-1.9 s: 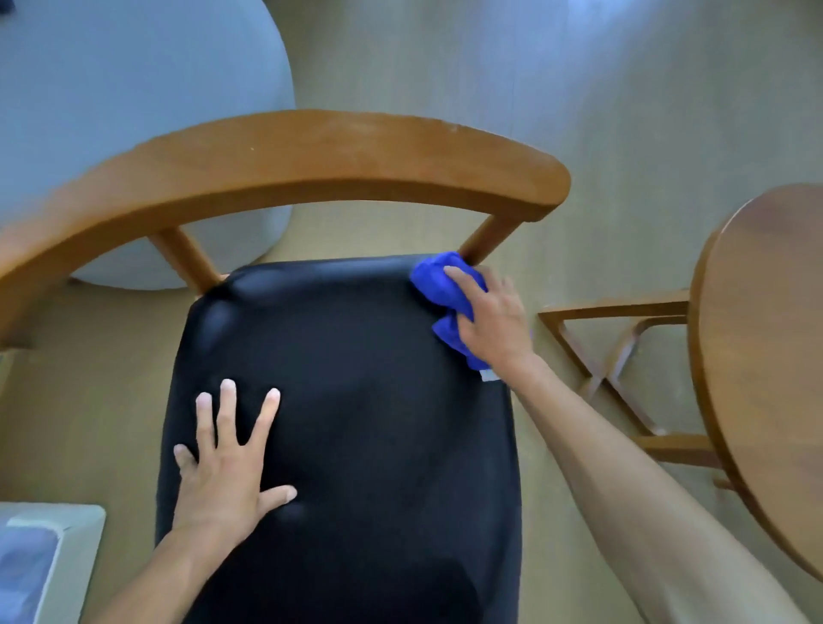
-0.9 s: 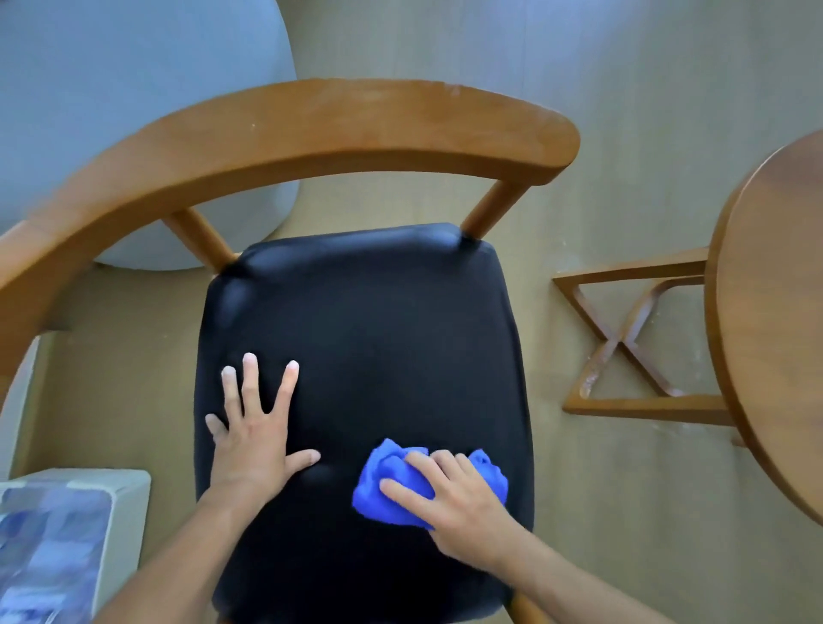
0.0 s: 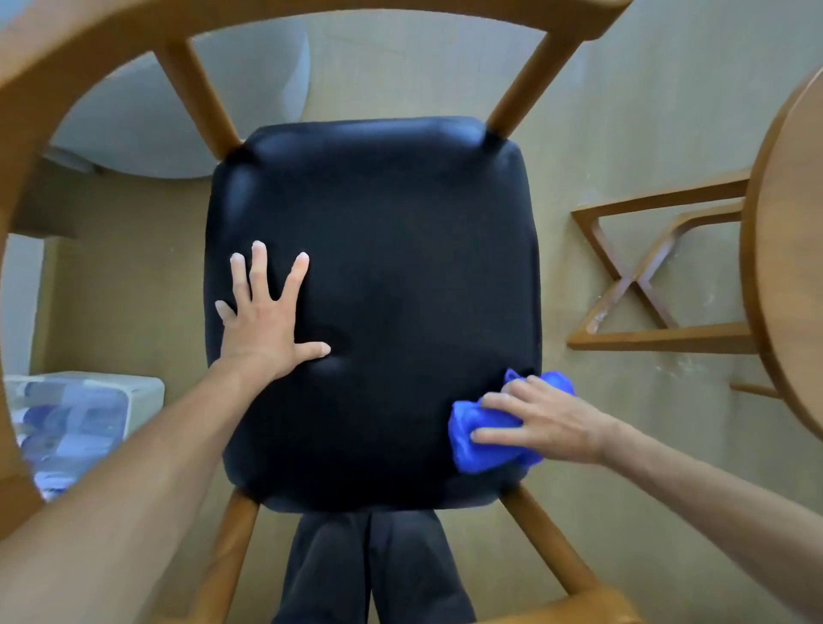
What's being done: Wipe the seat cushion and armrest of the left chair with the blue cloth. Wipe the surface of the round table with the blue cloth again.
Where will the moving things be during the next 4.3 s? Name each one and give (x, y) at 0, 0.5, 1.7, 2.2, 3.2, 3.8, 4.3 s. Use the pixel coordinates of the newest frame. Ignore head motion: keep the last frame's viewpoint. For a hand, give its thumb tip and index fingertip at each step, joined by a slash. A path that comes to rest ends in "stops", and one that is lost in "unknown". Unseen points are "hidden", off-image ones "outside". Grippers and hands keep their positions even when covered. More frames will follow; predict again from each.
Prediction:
blue cloth: (499, 425) (484, 465) (523, 388) outside hidden hidden hidden
left hand: (329, 347)/(298, 254) (327, 348)/(301, 260) (327, 400)/(311, 319) unknown
right hand: (523, 425)/(477, 422) (506, 483)/(459, 470) (543, 406)/(500, 371) unknown

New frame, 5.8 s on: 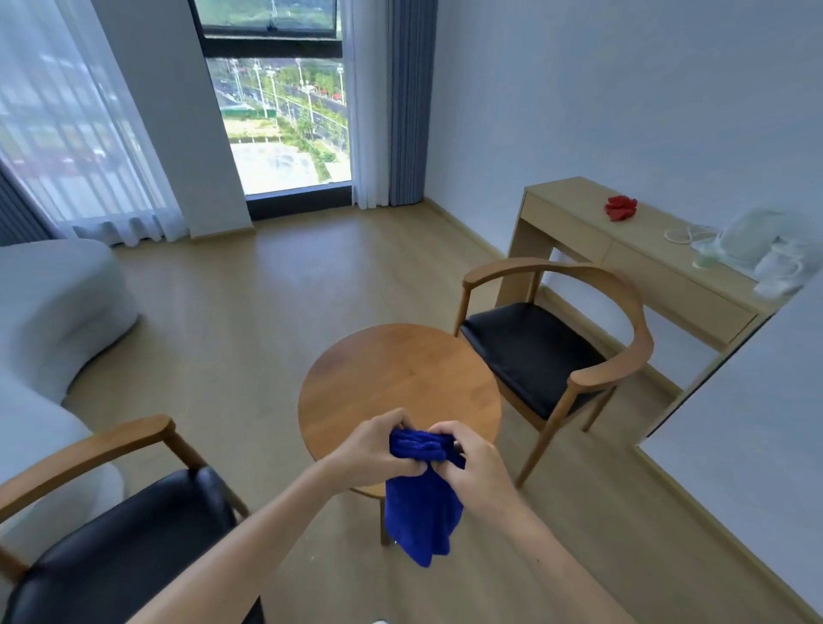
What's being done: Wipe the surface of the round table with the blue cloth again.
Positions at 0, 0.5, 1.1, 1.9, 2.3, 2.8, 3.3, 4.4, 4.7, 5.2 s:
blue cloth: (422, 495) (465, 392) (444, 395) (424, 364) (381, 387) (353, 350) (435, 339) (342, 377) (381, 371) (324, 414)
left hand: (423, 463)/(416, 441) (460, 374)/(456, 367) (428, 380)/(420, 379) (346, 410)/(329, 406) (346, 414)/(329, 408) (344, 410)/(329, 409) (345, 408)/(329, 407) (355, 374)/(336, 364) (399, 371)/(381, 359) (336, 416)/(324, 408)
right hand: (432, 454)/(423, 437) (468, 373)/(458, 361) (446, 380)/(437, 371) (403, 372)/(407, 352) (377, 400)/(364, 384) (335, 360)/(337, 340) (427, 346)/(427, 330) (406, 371)/(407, 360) stops

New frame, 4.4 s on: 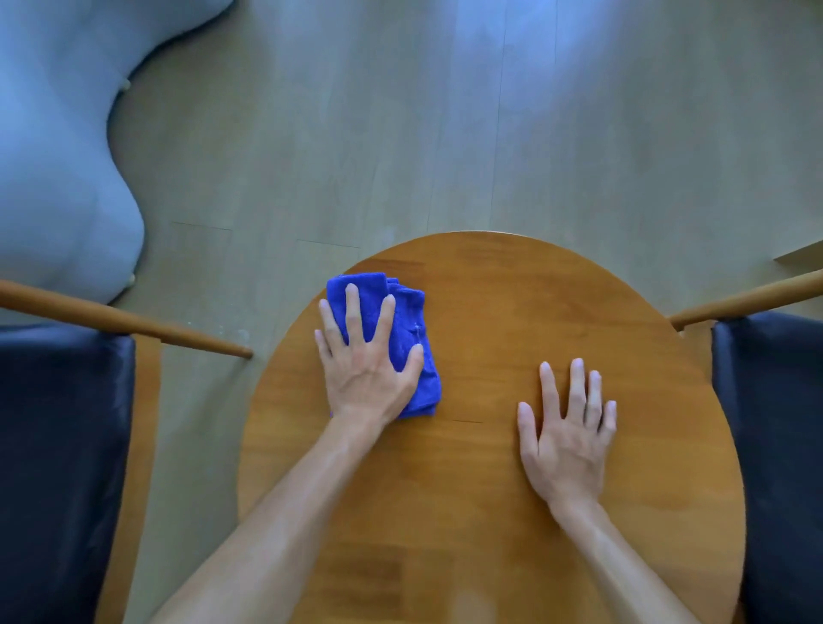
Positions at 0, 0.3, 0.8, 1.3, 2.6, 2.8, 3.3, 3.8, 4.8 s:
blue cloth: (382, 341) (473, 373) (294, 418) (282, 419) (486, 574) (475, 553) outside (520, 524) (601, 578)
left hand: (412, 349)/(387, 300) (512, 406)/(491, 344) (312, 441)/(307, 394) (296, 442)/(291, 395) (491, 556)/(487, 502) (324, 478)/(325, 434) (332, 489)/(318, 437) (349, 481)/(339, 426) (421, 469)/(409, 418)
right hand: (528, 408)/(548, 372) (542, 406)/(553, 372) (541, 407)/(553, 370) (542, 408)/(551, 370) (519, 503)/(530, 450) (402, 549)/(444, 491) outside (471, 518)/(497, 469) (575, 594)/(565, 546)

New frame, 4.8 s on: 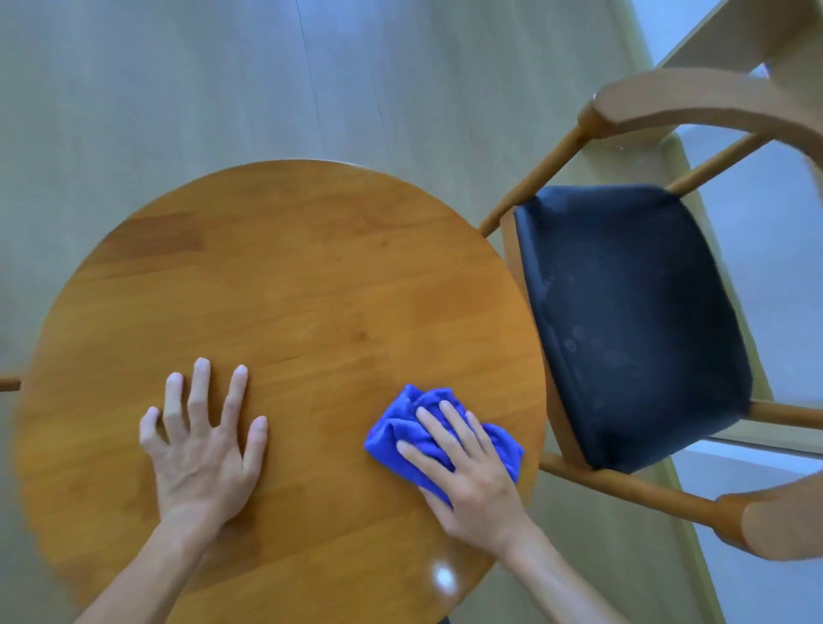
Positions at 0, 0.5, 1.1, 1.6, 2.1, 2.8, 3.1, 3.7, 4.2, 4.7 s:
blue cloth: (440, 446) (333, 273) (383, 220) (402, 288) (218, 311) (325, 330) (38, 408) (130, 477) (409, 522) (283, 609)
left hand: (255, 418)/(234, 374) (254, 414)/(234, 367) (261, 416)/(239, 367) (260, 418)/(247, 369) (200, 423)/(197, 406) (352, 359)/(350, 310) (65, 429)/(49, 386) (147, 508)/(137, 456) (443, 513)/(424, 470) (181, 511)/(154, 478)
right hand: (423, 469)/(404, 433) (288, 275)/(299, 225) (343, 213)/(379, 175) (387, 307)/(377, 263) (209, 335)/(210, 282) (414, 348)/(423, 312) (413, 346)/(424, 309) (409, 348)/(421, 310) (444, 389)/(447, 345) outside/(227, 611)

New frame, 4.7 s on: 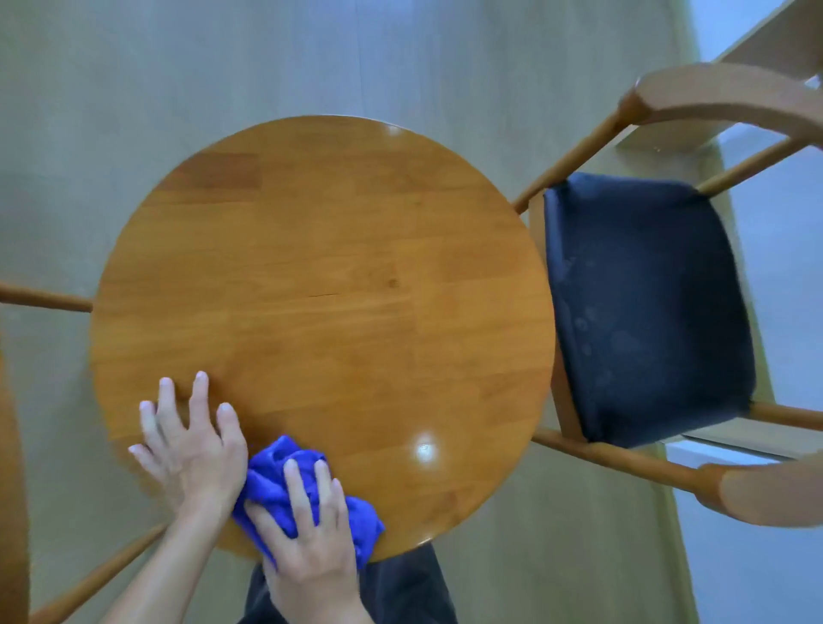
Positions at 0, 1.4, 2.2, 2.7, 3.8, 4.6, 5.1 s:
blue cloth: (302, 504) (406, 385) (265, 485) hidden hidden hidden hidden
left hand: (222, 413)/(200, 383) (278, 410)/(200, 377) (81, 355)/(139, 226) unknown
right hand: (263, 517)/(256, 497) (368, 403)/(379, 350) (217, 526)/(230, 281) unknown

